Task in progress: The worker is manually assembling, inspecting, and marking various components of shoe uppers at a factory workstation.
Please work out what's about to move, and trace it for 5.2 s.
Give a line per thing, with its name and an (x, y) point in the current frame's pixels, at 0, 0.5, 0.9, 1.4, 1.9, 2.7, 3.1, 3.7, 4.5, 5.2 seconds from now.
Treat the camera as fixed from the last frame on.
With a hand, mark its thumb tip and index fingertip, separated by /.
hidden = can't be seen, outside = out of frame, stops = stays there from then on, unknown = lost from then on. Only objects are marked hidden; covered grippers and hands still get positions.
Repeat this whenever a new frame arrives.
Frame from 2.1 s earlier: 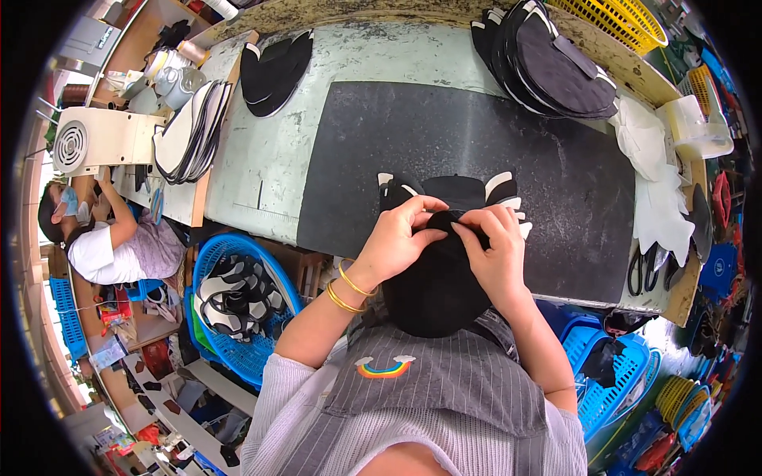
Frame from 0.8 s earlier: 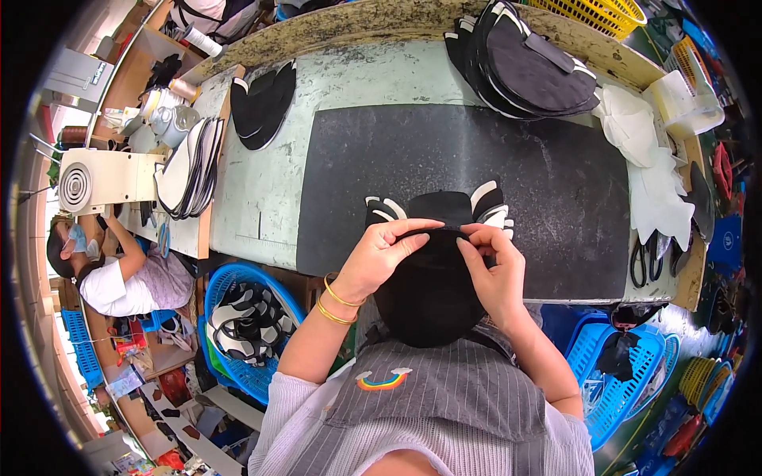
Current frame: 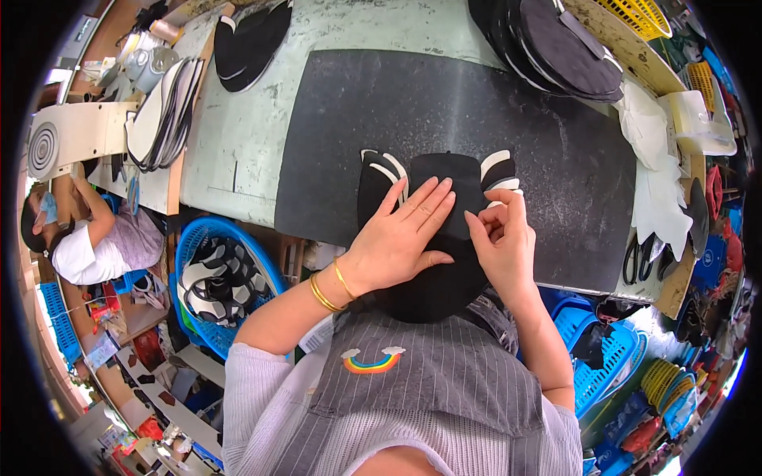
black shoe upper with white trim: (436, 246) (438, 252) (429, 243) (444, 231) (247, 67) outside (549, 38) (515, 7) (431, 135) hidden
small stack of black shoe uppers: (250, 50) (250, 50) (250, 50) (250, 50) (250, 50) outside (539, 55) hidden hidden hidden
large stack of black shoe uppers: (551, 48) (551, 48) (551, 48) (551, 48) (551, 48) (551, 48) (535, 58) (525, 23) (463, 130) (463, 130)
stack of rounded white fabric pieces: (644, 127) (644, 127) (644, 127) (644, 127) (644, 127) (644, 127) (644, 127) (644, 127) (644, 127) (635, 104)
stack of pointed white sheets: (660, 208) (660, 208) (660, 208) (660, 208) (660, 208) (660, 208) (660, 208) (660, 208) (660, 208) (655, 172)
left hand: (446, 259)/(454, 196) (422, 268)/(426, 228) (383, 240)/(343, 204) (425, 220)/(414, 198) (225, 59)/(210, 65) outside (522, 6)/(511, 12) outside (392, 51)/outside (638, 86)/(612, 41)
right hand: (472, 218)/(489, 199) (463, 264)/(463, 217) (389, 186)/(394, 121) (517, 140)/(510, 108) (327, 78)/(342, 65) outside (580, 70)/(572, 80) (564, 28)/(565, 53) (633, 170)/(657, 169) (644, 228)/(664, 207)

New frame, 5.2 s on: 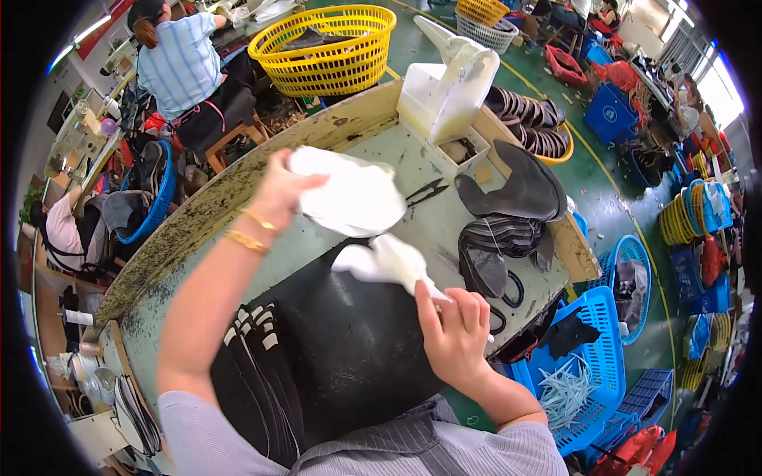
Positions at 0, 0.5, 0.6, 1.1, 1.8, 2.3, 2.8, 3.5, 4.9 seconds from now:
large stack of black shoe uppers: (254, 383) (254, 383) (254, 383) (254, 383) (254, 383) (254, 383) (254, 383) (277, 371) (258, 341)
stack of rounded white fabric pieces: (349, 193) (275, 182) (299, 185) (299, 202) stops
stack of pointed white sheets: (387, 263) (456, 227) (459, 238) (446, 259) stops
thin blue-tipped marking pen: hidden hidden hidden hidden (260, 421) (261, 417) (237, 363) (294, 352) (284, 458)
batch of black shoe uppers: hidden hidden hidden hidden (287, 420) (297, 428) (299, 424) (281, 401) (201, 441)
left hand: (332, 179)/(299, 153) (249, 176)/(246, 156) (276, 178)/(273, 161) (205, 303)/(188, 274) (270, 470)/(245, 447) (237, 424)/(209, 393) (235, 419)/(218, 404) (225, 378)/(212, 372) (275, 446)/(225, 437)
right hand: (431, 311)/(420, 287) (477, 246)/(487, 217) (490, 238)/(494, 213) (408, 167)/(406, 167) (229, 416)/(222, 413) (243, 416)/(239, 414) (222, 371)/(222, 369) (265, 348)/(264, 317) (283, 455)/(256, 453)

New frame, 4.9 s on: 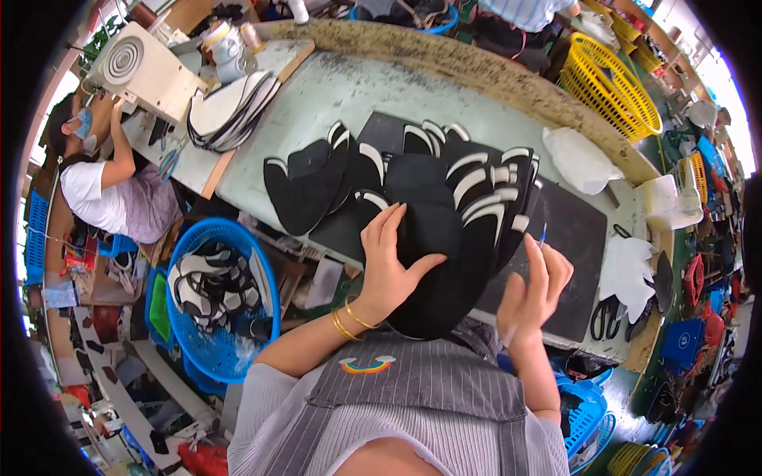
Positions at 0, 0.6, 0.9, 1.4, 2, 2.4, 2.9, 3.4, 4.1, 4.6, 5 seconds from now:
thin blue-tipped marking pen: (532, 268) (464, 275) (503, 242) (472, 238) (467, 218) (463, 185) (531, 169) (476, 225) (453, 242) (475, 234) (497, 219)
batch of black shoe uppers: (435, 264) (421, 277) (427, 274) (423, 272) (423, 266) (422, 262) (416, 260) (345, 246) (312, 181) stops
left hand: (440, 260)/(407, 206) (411, 242)/(404, 214) (404, 258)/(403, 240) (409, 259)/(408, 238) (408, 248)/(402, 227) (406, 255)/(409, 218) (400, 246)/(396, 219) (297, 231)/(284, 209) (401, 227)/(396, 191) (396, 267)/(408, 260) (416, 253)/(422, 222)
right hand: (504, 269)/(524, 242) (444, 254)/(436, 242) (471, 229)/(458, 217) (444, 233)/(437, 227) (442, 218)/(432, 215) (440, 189)/(430, 183) (513, 158)/(502, 147) (456, 213)/(446, 206) (432, 225)/(427, 224) (452, 226)/(444, 220) (470, 211)/(464, 206)

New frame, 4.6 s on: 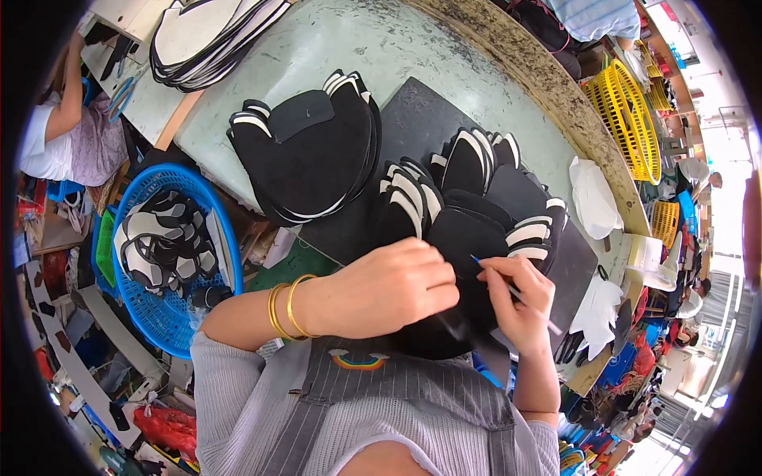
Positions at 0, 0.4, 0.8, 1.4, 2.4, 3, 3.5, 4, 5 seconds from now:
thin blue-tipped marking pen: (517, 294) (548, 292) (594, 256) (507, 310) (565, 271) (512, 280) (529, 279) (538, 274) (537, 260)
batch of black shoe uppers: (435, 292) (443, 293) (451, 286) (442, 301) (440, 291) (436, 290) (441, 306) (442, 293) (447, 297)
left hand: (423, 313)/(437, 306) (442, 292)/(461, 261) (440, 301)/(469, 273) (426, 293)/(440, 287) (426, 291)/(441, 272) (416, 288)/(445, 266) (414, 315)/(448, 299) (429, 292)/(451, 264) (432, 310)/(458, 283)
right hand: (492, 273)/(486, 265) (520, 269)/(517, 262) (586, 239)/(579, 221) (483, 287)/(485, 274) (541, 249)/(534, 247) (479, 266)/(476, 253) (505, 270)/(501, 262) (510, 262)/(506, 251) (510, 253)/(504, 239)

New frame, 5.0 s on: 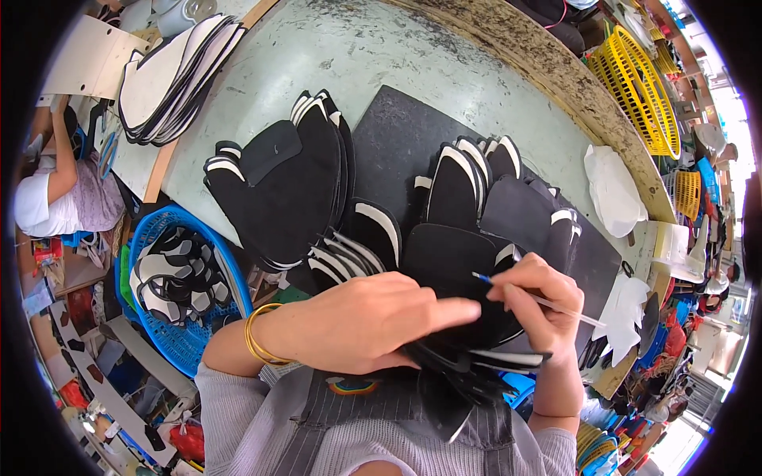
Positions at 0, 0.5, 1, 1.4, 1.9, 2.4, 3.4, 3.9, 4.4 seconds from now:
large stack of black shoe uppers: (502, 212) (502, 212) (502, 212) (502, 212) (502, 212) (502, 212) (496, 226) (472, 238) (453, 316)
thin blue-tipped marking pen: (539, 300) (526, 288) (551, 209) (502, 344) (474, 330) (574, 295) (604, 242) (546, 198) (537, 296)
batch of black shoe uppers: (435, 345) (428, 330) (351, 341) (278, 194) (280, 193) (280, 193) (280, 193) (280, 193) hidden
batch of black shoe uppers: hidden hidden hidden (407, 326) (421, 319) (436, 326) (504, 317) (248, 186) (245, 179)
left hand: (417, 362)/(443, 335) (422, 334)/(437, 300) (296, 328)/(310, 299) (264, 134)/(243, 100) (412, 307)/(424, 242) (427, 341)/(447, 282) (487, 318)/(500, 310) (239, 161)/(211, 124) (462, 352)/(474, 297)
right hand: (507, 292)/(498, 279) (492, 277)/(489, 267) (521, 200)/(536, 172) (481, 325)/(472, 299) (453, 313)/(445, 304) (561, 273)/(555, 262) (597, 209)/(588, 195) (497, 203)/(516, 172) (492, 299)/(523, 267)

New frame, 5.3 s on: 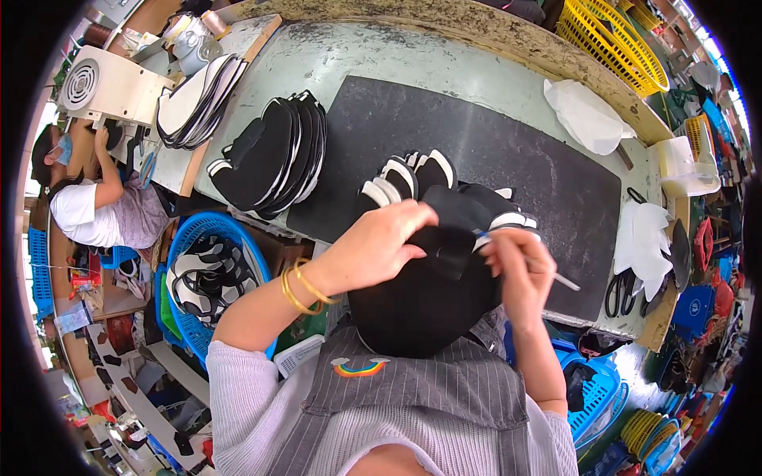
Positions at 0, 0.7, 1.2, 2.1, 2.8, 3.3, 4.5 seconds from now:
large stack of black shoe uppers: (441, 232) (441, 232) (441, 232) (441, 232) (441, 232) (441, 232) (445, 248)
thin blue-tipped marking pen: (526, 259) (527, 238) (508, 233) (569, 204) (509, 233) (585, 234) (549, 248)
batch of black shoe uppers: (423, 292) (426, 293) (427, 294) (431, 285) (438, 299) (427, 300) (266, 158)
left hand: (423, 258)/(433, 226) (426, 261)/(437, 243) (436, 272)/(444, 247) (440, 257)/(432, 236) (436, 276)/(443, 247) (394, 298)/(388, 288) (466, 235)/(486, 187)
right hand: (501, 243)/(491, 235) (498, 227)/(489, 222) (479, 224)/(475, 220) (549, 182)/(539, 174) (480, 229)/(474, 225) (577, 214)/(569, 204) (530, 227)/(523, 221)

